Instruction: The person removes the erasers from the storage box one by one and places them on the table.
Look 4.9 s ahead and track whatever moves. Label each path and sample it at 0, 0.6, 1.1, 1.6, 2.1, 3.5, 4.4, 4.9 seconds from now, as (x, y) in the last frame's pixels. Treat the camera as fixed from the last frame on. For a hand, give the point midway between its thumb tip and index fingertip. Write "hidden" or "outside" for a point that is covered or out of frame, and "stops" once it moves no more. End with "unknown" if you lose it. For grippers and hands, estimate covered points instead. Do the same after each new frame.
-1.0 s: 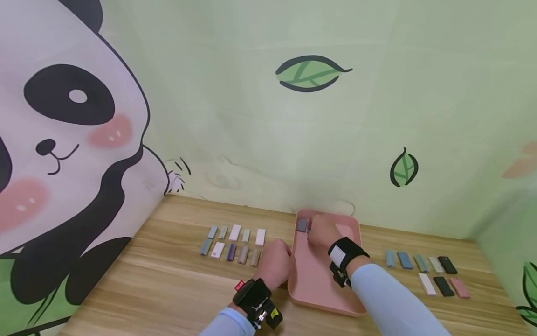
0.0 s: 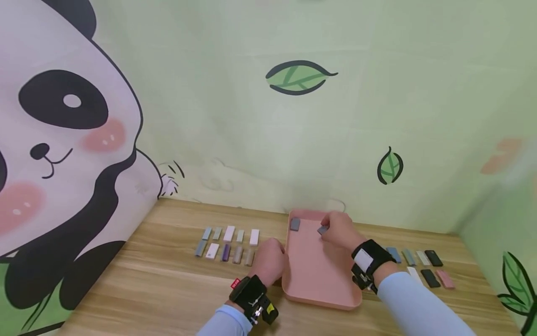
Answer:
blue-gray eraser: (322, 230) (370, 232) (397, 254) (397, 261) (397, 268) hidden (397, 273) (397, 273)
right hand: (314, 226) (359, 229) (386, 251) (387, 262) (388, 265) (315, 216) (286, 216) (286, 222)

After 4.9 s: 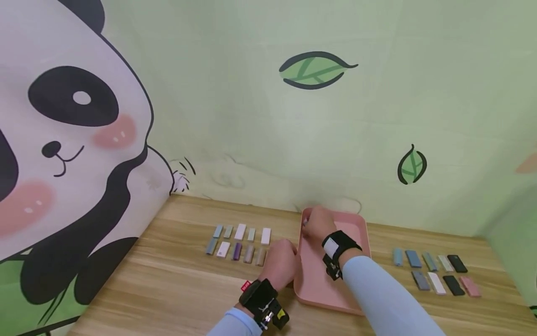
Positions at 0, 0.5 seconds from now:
right hand: (298, 221) (306, 231)

